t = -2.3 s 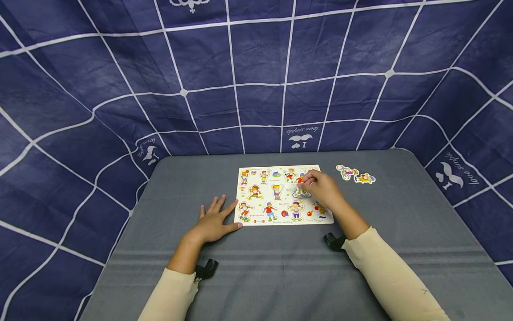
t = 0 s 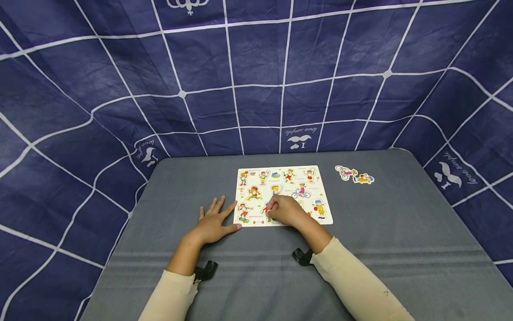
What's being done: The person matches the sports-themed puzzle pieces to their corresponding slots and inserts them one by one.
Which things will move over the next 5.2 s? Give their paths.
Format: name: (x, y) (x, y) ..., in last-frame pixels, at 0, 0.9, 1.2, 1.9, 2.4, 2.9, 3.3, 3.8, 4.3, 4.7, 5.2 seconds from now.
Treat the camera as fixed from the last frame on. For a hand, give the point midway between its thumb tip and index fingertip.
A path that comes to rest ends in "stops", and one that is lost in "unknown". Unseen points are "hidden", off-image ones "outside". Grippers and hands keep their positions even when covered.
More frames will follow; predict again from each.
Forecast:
right hand: (265, 215) (265, 215) (266, 215) (267, 202) (270, 190) (288, 183) (302, 179) (325, 176) (341, 173) (352, 171) (364, 170)

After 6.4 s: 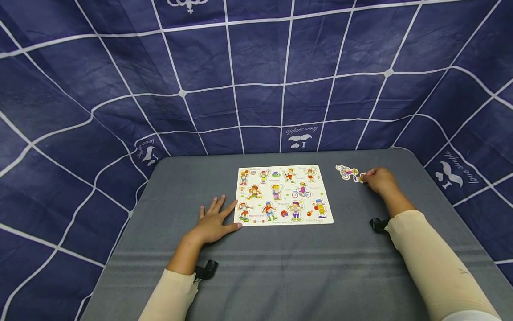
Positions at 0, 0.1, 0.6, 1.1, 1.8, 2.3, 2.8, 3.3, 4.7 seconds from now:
yellow-shirted ball player puzzle piece: (363, 177) (364, 177) (365, 176) (362, 176) (349, 178) (338, 183) (327, 196) (322, 205) (321, 208)
right hand: (366, 179) (366, 179) (369, 178) (364, 177) (351, 179) (339, 186) (328, 198) (322, 205) (320, 207)

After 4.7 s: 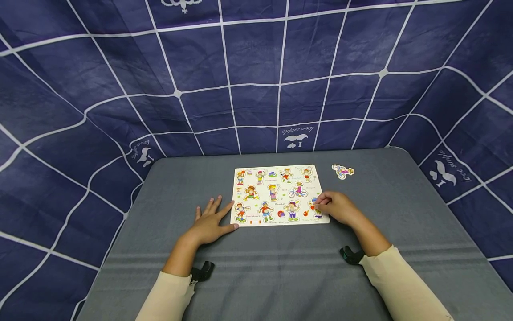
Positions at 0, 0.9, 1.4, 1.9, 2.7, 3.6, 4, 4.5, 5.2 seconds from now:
right hand: (316, 207) (326, 187) (338, 178) (345, 168) (346, 167) (343, 171) (345, 172) (343, 170) (338, 170)

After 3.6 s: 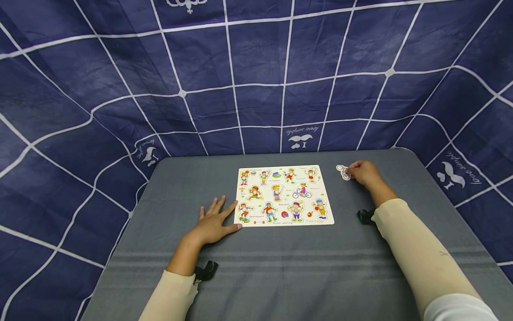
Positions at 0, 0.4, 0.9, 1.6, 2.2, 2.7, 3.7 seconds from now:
cyclist puzzle piece: (346, 172) (346, 172) (347, 170) (340, 172) (328, 176) (313, 181) (302, 190)
right hand: (348, 172) (350, 173) (348, 171) (342, 171) (329, 175) (315, 180) (300, 192)

